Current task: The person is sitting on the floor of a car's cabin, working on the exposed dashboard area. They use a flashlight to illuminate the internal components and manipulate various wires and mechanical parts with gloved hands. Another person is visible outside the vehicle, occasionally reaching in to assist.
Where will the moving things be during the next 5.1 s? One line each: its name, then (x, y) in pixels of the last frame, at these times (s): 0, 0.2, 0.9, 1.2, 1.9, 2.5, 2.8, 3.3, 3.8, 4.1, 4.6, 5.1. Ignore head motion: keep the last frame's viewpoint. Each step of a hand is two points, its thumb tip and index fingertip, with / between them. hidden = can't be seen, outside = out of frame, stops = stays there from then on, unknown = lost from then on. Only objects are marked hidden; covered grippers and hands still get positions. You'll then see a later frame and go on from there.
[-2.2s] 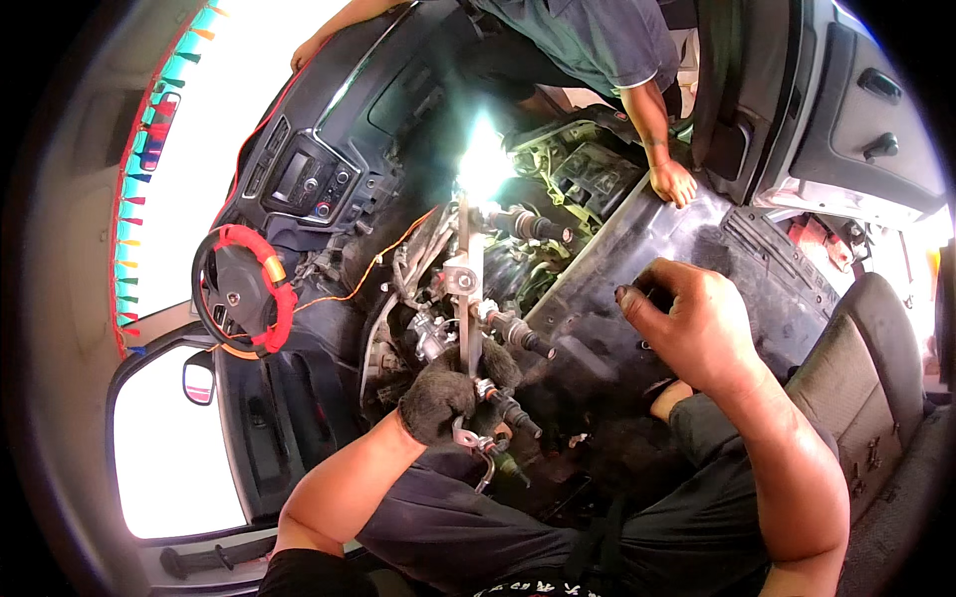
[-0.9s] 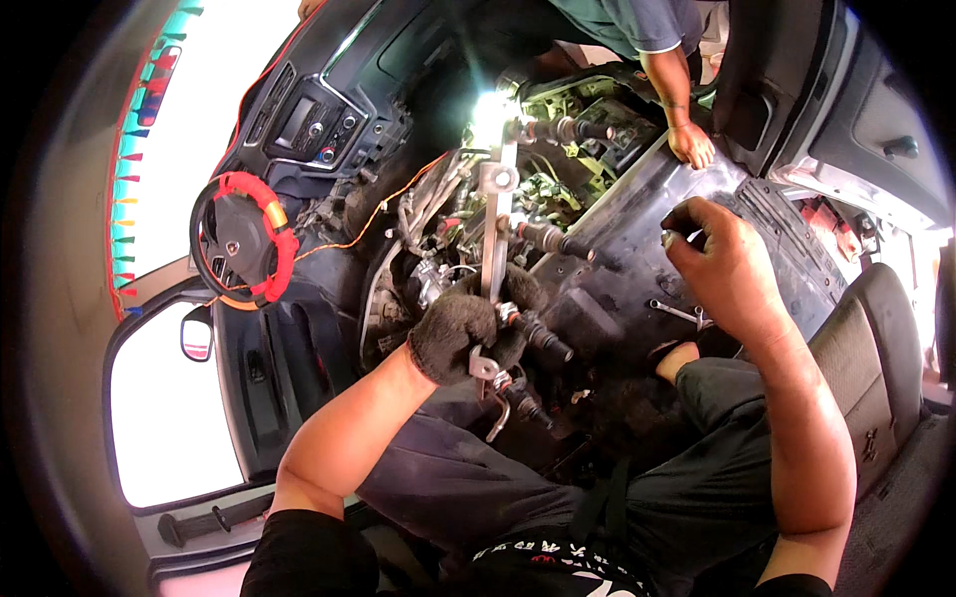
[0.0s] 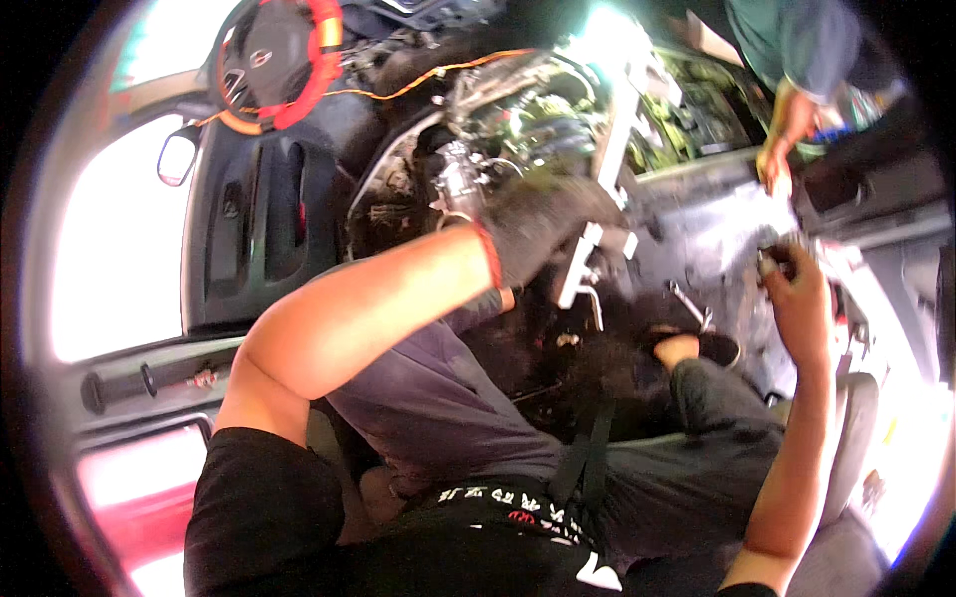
metal fuel rail with injectors: (606, 179) (630, 205) (624, 186) (592, 190) (582, 179) (618, 197) (635, 226) (632, 221) (625, 211) (630, 197) (641, 177) (639, 172)
left hand: (614, 220)/(622, 203) (632, 251)/(639, 233) (629, 242)/(634, 231) (613, 244)/(625, 220) (592, 223)/(613, 193) (587, 267)/(614, 253) (604, 301)/(637, 284) (616, 294)/(651, 262) (630, 251)/(648, 257) (647, 273)/(664, 263) (650, 268)/(665, 261) (654, 251)/(660, 254)
right hand: (770, 264)/(771, 257) (767, 262)/(767, 255) (722, 281)/(724, 273) (713, 295)/(721, 280) (701, 306)/(708, 295) (785, 244)/(775, 220) (790, 263)/(786, 238) (794, 302)/(795, 279) (787, 329)/(790, 289) (775, 319)/(786, 255) (707, 347)/(724, 275) (718, 346)/(752, 261)

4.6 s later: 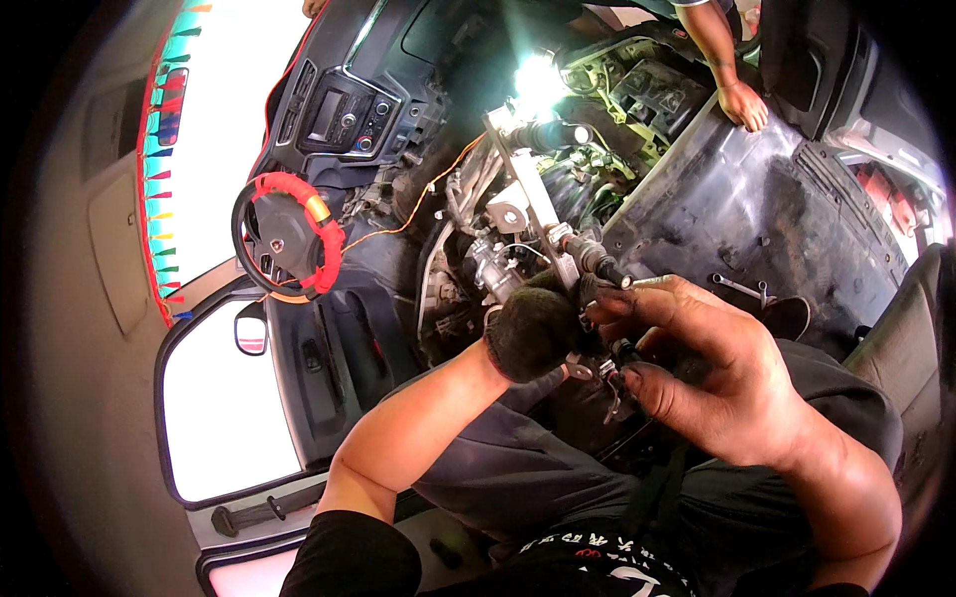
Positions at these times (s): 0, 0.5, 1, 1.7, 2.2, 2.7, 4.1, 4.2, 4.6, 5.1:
metal fuel rail with injectors: (550, 239) (550, 233) (544, 229) (548, 228) (552, 247) (494, 251) (430, 290) (428, 294) (394, 288) (414, 300)
left hand: (597, 314)/(613, 297) (591, 298)/(618, 288) (585, 324)/(596, 306) (585, 313)/(597, 299) (591, 323)/(594, 298) (524, 282)/(536, 268) (443, 312)/(455, 305) (446, 323)/(458, 316) (424, 308)/(433, 299) (440, 312)/(450, 310)
right hand: (638, 380)/(616, 307) (647, 376)/(635, 277) (641, 393)/(622, 305) (651, 383)/(630, 294) (676, 306)/(662, 262) (724, 236)/(712, 222) (515, 201)/(512, 200) (516, 202)/(510, 202) (531, 173)/(531, 153) (515, 199)/(523, 181)

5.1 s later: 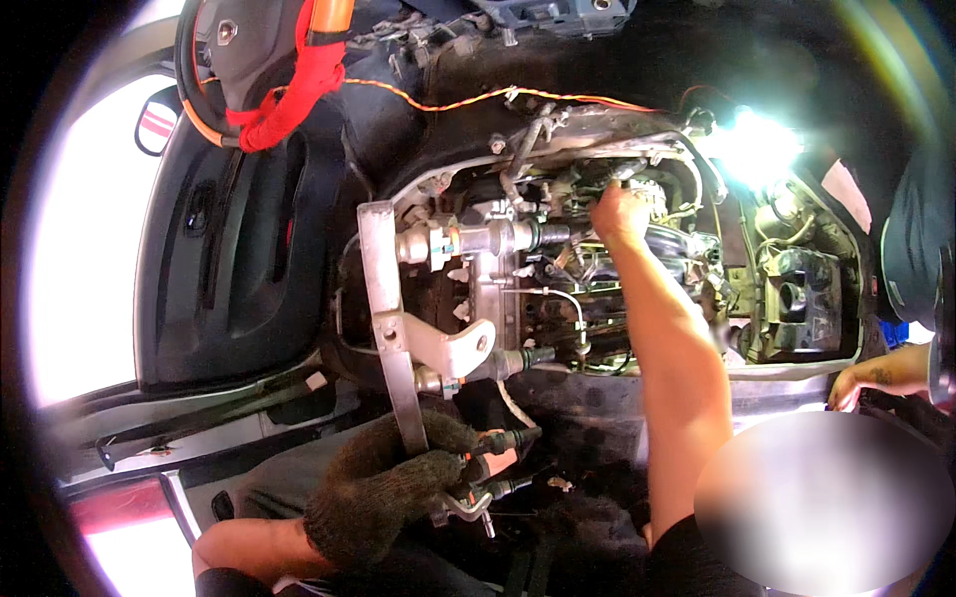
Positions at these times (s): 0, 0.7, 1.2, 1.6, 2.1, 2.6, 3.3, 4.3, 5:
metal fuel rail with injectors: (397, 366) (495, 463) (666, 584) outside outside outside outside outside outside
black and red handheld flashlight: hidden (745, 367) hidden outside (819, 589) (816, 574) (812, 571) (797, 570) (763, 587)
left hand: (448, 461)/(460, 444) (504, 558)/(527, 534) outside outside outside outside outside outside outside
right hand: (591, 202)/(617, 192) (783, 398)/(771, 361) unknown

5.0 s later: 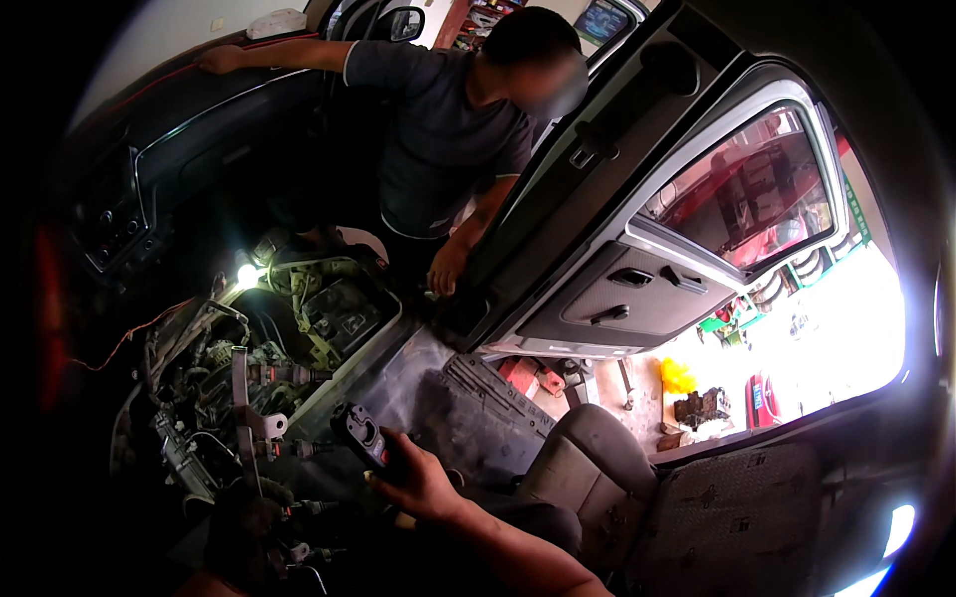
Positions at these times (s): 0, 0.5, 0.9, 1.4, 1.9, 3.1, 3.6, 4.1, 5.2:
metal fuel rail with injectors: (249, 460) (251, 461) (253, 462) (252, 463) (255, 459) (258, 464) (256, 459) (235, 429) (251, 456)
black and red handheld flashlight: (367, 443) (364, 446) (362, 445) (360, 446) (382, 429) (381, 433) (375, 432) (366, 418) (377, 427)
left hand: (272, 511)/(279, 501) (270, 511)/(279, 502) (271, 511)/(280, 502) (273, 509)/(281, 500) (277, 507)/(288, 500) (279, 518)/(284, 503) (269, 509)/(276, 499) (261, 491)/(268, 485) (272, 505)/(278, 496)

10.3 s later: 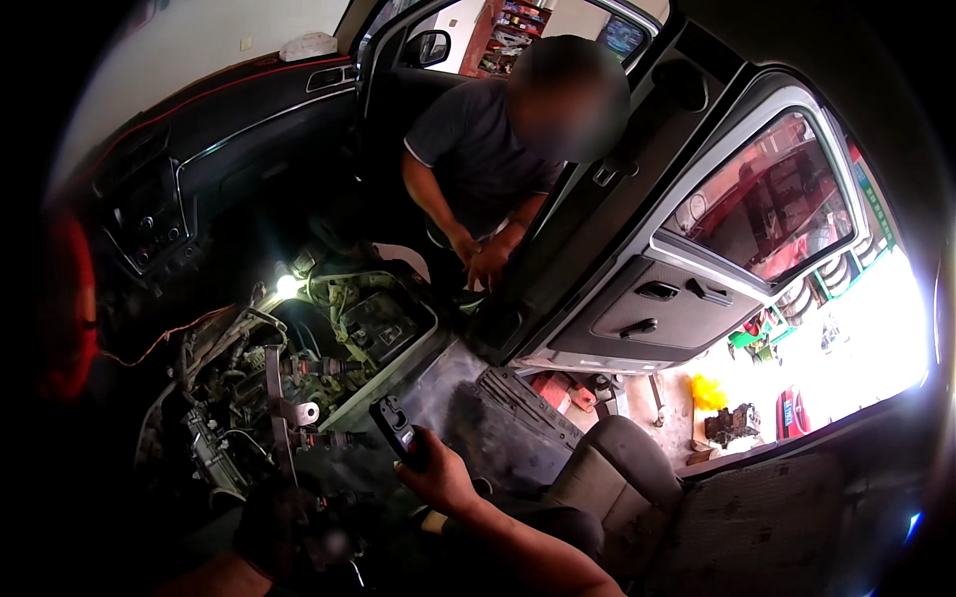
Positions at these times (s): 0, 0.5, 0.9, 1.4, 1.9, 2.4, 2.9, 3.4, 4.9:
metal fuel rail with injectors: (282, 445) (277, 437) (272, 427) (277, 431) stops

